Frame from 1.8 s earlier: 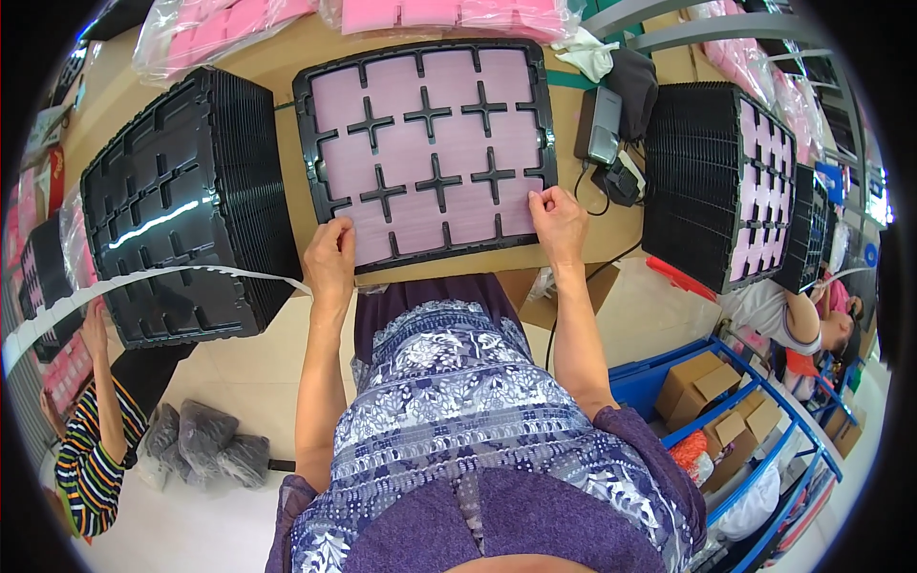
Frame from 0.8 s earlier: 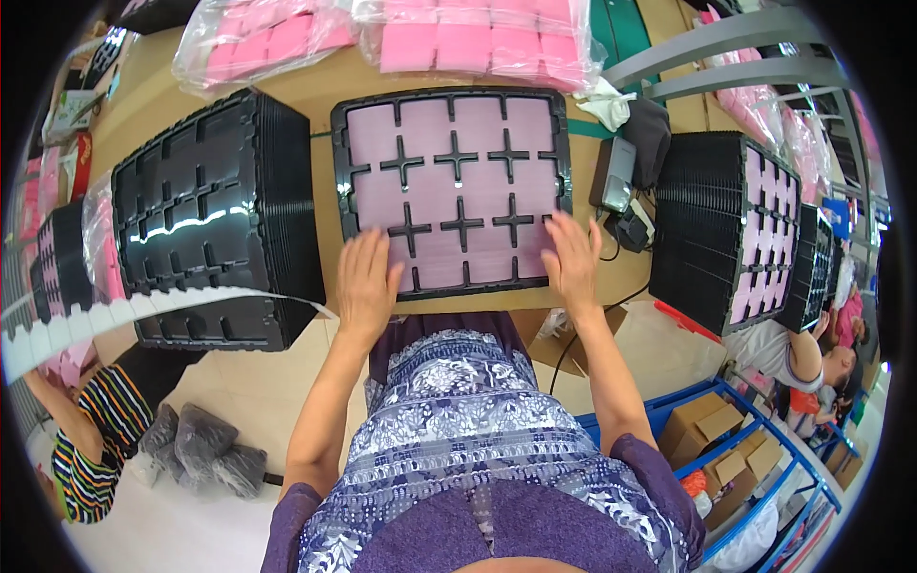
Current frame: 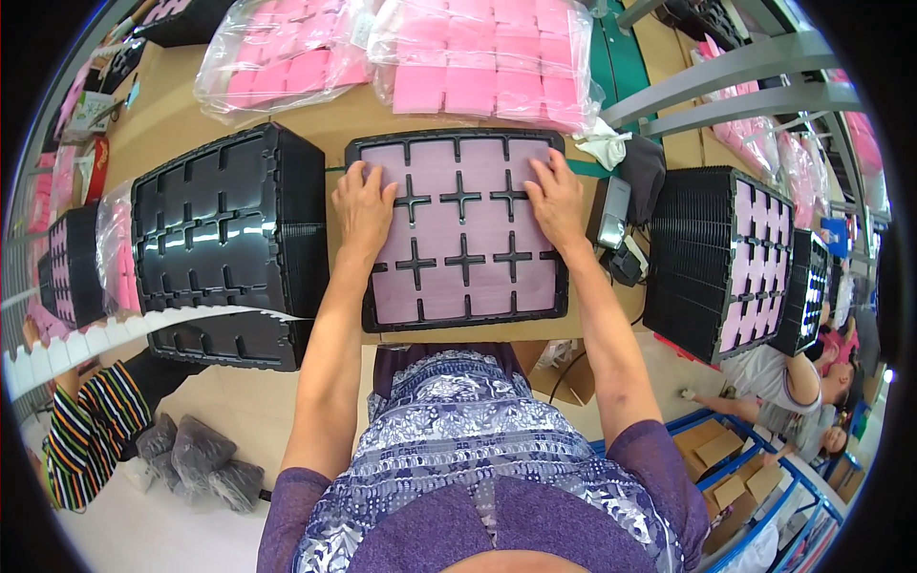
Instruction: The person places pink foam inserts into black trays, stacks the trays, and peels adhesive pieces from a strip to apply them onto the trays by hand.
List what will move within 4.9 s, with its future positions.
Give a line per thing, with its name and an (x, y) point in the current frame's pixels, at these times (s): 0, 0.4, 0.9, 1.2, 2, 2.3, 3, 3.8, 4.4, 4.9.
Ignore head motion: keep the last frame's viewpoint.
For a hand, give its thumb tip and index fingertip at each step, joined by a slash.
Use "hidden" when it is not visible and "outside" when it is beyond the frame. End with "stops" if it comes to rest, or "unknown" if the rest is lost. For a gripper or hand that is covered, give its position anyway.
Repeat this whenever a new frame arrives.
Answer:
black plastic tray: (460, 229) (458, 225) (650, 264) (727, 286) (755, 274) (731, 265) (758, 269) stops
pink foam insert: (461, 226) (460, 224) (655, 266) (731, 289) (757, 276) (734, 266) (758, 269) stops
white notched adhesive strip: (143, 324) (143, 324) (143, 324) (143, 324) (143, 324) (143, 324) (194, 300) (187, 395) (46, 359) (78, 361)
left hand: (390, 190)/(375, 168) (367, 250)/(350, 244) (511, 260)/(493, 195) (688, 301)/(705, 249) (713, 295)/(726, 245) (708, 295)/(720, 242) (266, 339)/(239, 327) (370, 357)/(370, 315) (372, 341)/(375, 338) (367, 325)/(364, 321)
right hand: (524, 186)/(536, 161) (562, 222)/(573, 202) (747, 322)/(759, 310) (784, 300)/(789, 294) unknown

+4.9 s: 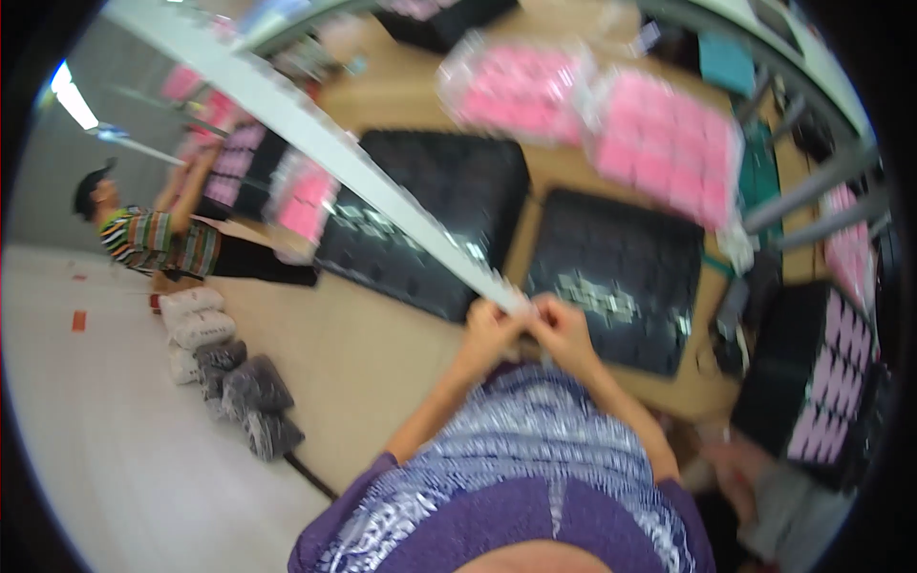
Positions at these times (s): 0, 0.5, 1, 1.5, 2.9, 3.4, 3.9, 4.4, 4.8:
white notched adhesive strip: (344, 160) (423, 202) (422, 212) (359, 315) (383, 201) (445, 186) (500, 216) (509, 192) (492, 205)
small white adhesive piece: hidden hidden hidden hidden hidden hidden hidden (569, 293) (598, 284)
left hand: (530, 312)/(527, 309) (520, 294)/(526, 294) (516, 284)/(516, 297) (498, 339)/(490, 348) (504, 315)/(503, 316) (533, 284)/(535, 288) (568, 307)/(567, 305) (569, 292)/(567, 298) (558, 286)/(550, 301)
right hand: (526, 317)/(528, 313) (538, 306)/(537, 302) (537, 305)/(541, 304) (573, 218)/(580, 218) (589, 222)/(593, 228) (683, 417)/(684, 411) (592, 312)/(597, 305) (578, 295)/(583, 296) (608, 287)/(613, 283)

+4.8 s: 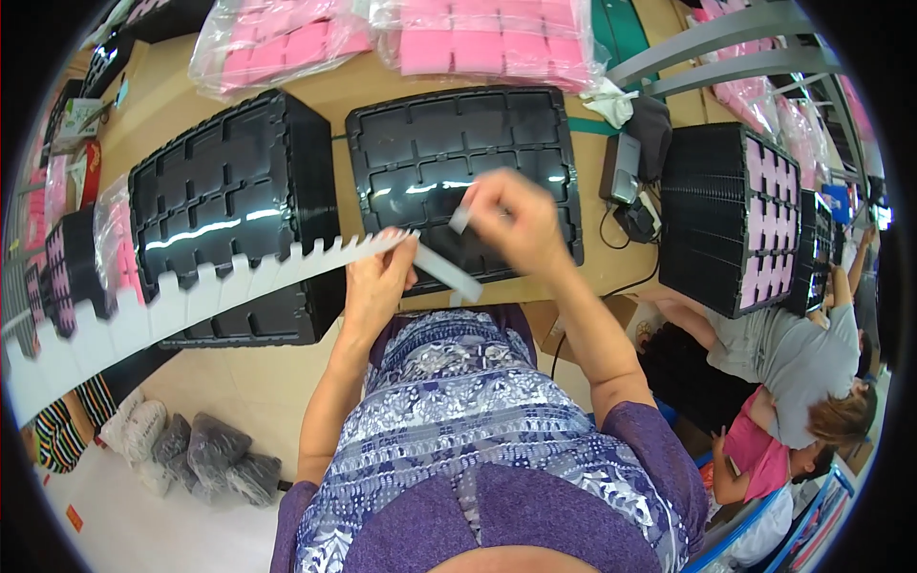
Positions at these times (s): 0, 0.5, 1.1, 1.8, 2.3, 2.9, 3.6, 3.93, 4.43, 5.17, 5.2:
white notched adhesive strip: (229, 291) (245, 416) (247, 310) (267, 216) (279, 196) (287, 207) (375, 272) (304, 218) (279, 91) (270, 196) (268, 197)
small white adhesive piece: (460, 218) (534, 126) hidden hidden hidden hidden hidden hidden hidden hidden hidden
small white adhesive piece: hidden hidden hidden hidden hidden hidden hidden hidden (444, 249) (522, 260) (547, 246)
left hand: (411, 238)/(410, 258) (418, 291)/(416, 300) (439, 231)/(440, 232) (504, 207)/(505, 204) (526, 136)/(535, 131) (511, 127)/(518, 125) (519, 189)/(519, 186) (463, 219)/(474, 221) (439, 255)/(446, 248) (429, 271)/(437, 268) (416, 283)/(424, 277)
right hand: (473, 216)/(479, 210) (533, 123)/(541, 122) (646, 281)/(645, 277) (528, 225)/(526, 245) (551, 123)/(562, 122) (524, 127)/(529, 125) (547, 188)/(543, 204) (515, 250)/(507, 233) (455, 254)/(457, 247) (538, 259)/(536, 262) (559, 244)/(553, 248)

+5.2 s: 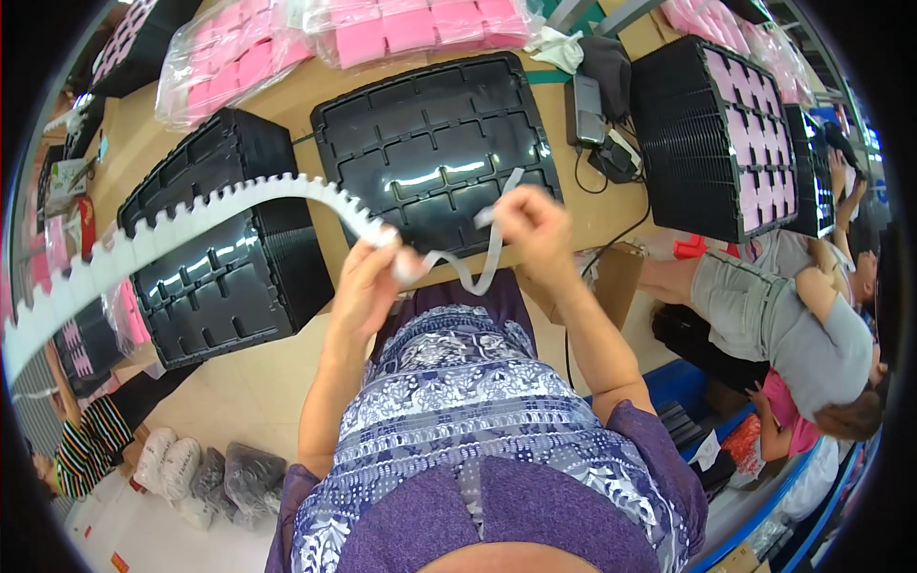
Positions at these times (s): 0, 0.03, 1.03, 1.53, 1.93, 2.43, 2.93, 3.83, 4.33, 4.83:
white notched adhesive strip: (229, 203) (231, 203) (382, 125) (397, 129) (405, 146) (328, 134) (258, 178) (182, 313) (181, 319) (187, 308)
small white adhesive piece: (484, 216) (510, 198) (528, 201) (526, 200) (553, 222) hidden hidden hidden hidden hidden
small white adhesive piece: hidden hidden hidden hidden hidden hidden (441, 240) (391, 238) (391, 239) hidden
left hand: (391, 245)/(400, 242) (380, 259)/(389, 253) (455, 287)/(456, 281) (451, 272)/(453, 265) (450, 269)/(450, 260) (443, 231)/(456, 233) (439, 239)/(440, 238) (378, 284)/(377, 283) (382, 274)/(381, 276) (386, 273)/(383, 275)
right hand: (501, 212)/(499, 215) (522, 194)/(517, 199) (536, 199)/(541, 202) (532, 201)/(539, 200) (554, 220)/(561, 223) (604, 235)/(600, 229) (456, 242)/(458, 233) (396, 234)/(400, 230) (399, 233)/(402, 233) (401, 256)/(403, 257)

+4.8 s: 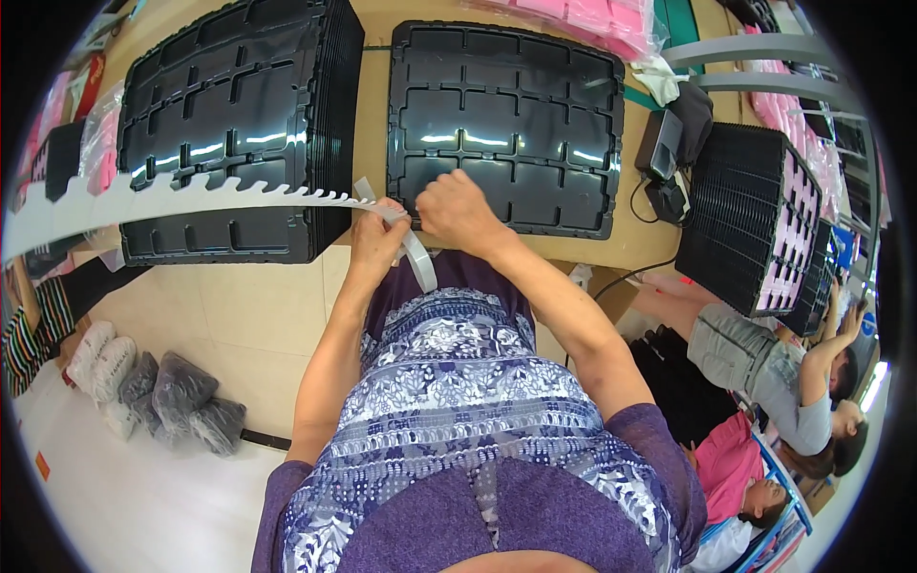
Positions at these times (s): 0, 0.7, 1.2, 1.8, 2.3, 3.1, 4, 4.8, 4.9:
pink foam insert: hidden hidden outside outside outside (538, 22) (514, 111) (508, 123) (509, 124)
white notched adhesive strip: (208, 198) (169, 210) stops
left hand: (405, 220)/(401, 221) (349, 315)/(329, 307) (548, 182)/(546, 165) (482, 15)/(485, 19) outside (404, 21)/(417, 14) (408, 169)/(399, 156) (402, 190)/(385, 164) (405, 188)/(389, 163)
right hand: (431, 207)/(434, 208) (650, 251)/(651, 246) (572, 19)/(575, 14) outside outside (650, 89)/(617, 54) (597, 178)/(606, 168) (585, 189)/(598, 177) (587, 190)/(600, 178)

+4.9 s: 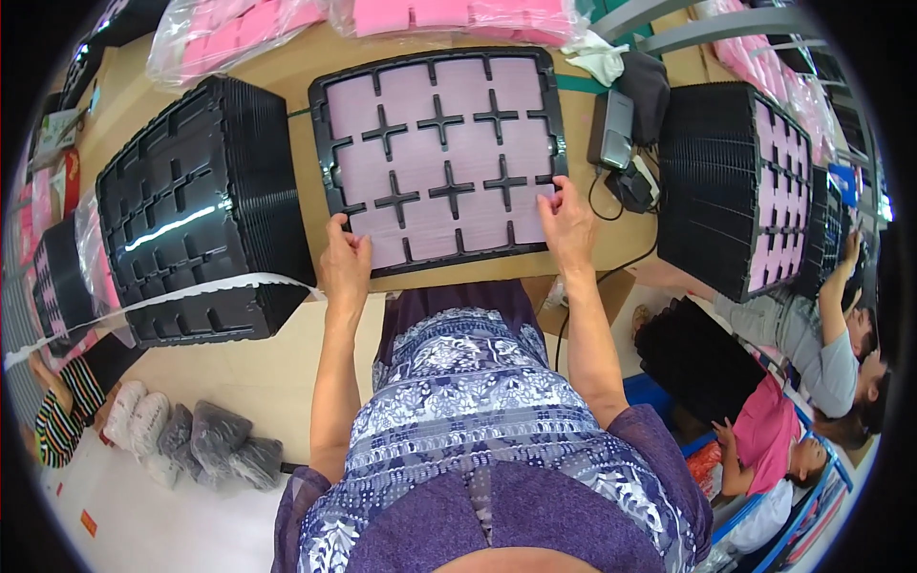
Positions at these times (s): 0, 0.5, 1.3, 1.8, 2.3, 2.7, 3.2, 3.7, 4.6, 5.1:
black plastic tray: (441, 158) (441, 158) (441, 158) (441, 158) (441, 158) (441, 156) (445, 153) (716, 194) (770, 202) (788, 199)
pink foam insert: (443, 155) (442, 155) (443, 154) (443, 154) (443, 154) (443, 155) (443, 152) (701, 186) (770, 202) (790, 199)
left hand: (363, 238)/(343, 218) (361, 241)/(344, 221) (400, 253)/(376, 212) (385, 137)/(358, 109) (378, 121)/(356, 99) (345, 196)/(321, 185) (334, 194)/(317, 187) (528, 174)/(500, 114) (734, 238)/(742, 173) (713, 234)/(728, 160)
right hand: (544, 199)/(555, 183) (539, 201)/(553, 182) (522, 228)/(535, 188) (500, 120)/(513, 85) (502, 108)/(513, 84) (553, 164)/(566, 139) (553, 179)/(580, 159) (773, 258)/(784, 248) (798, 216)/(801, 207) (813, 206)/(822, 199)

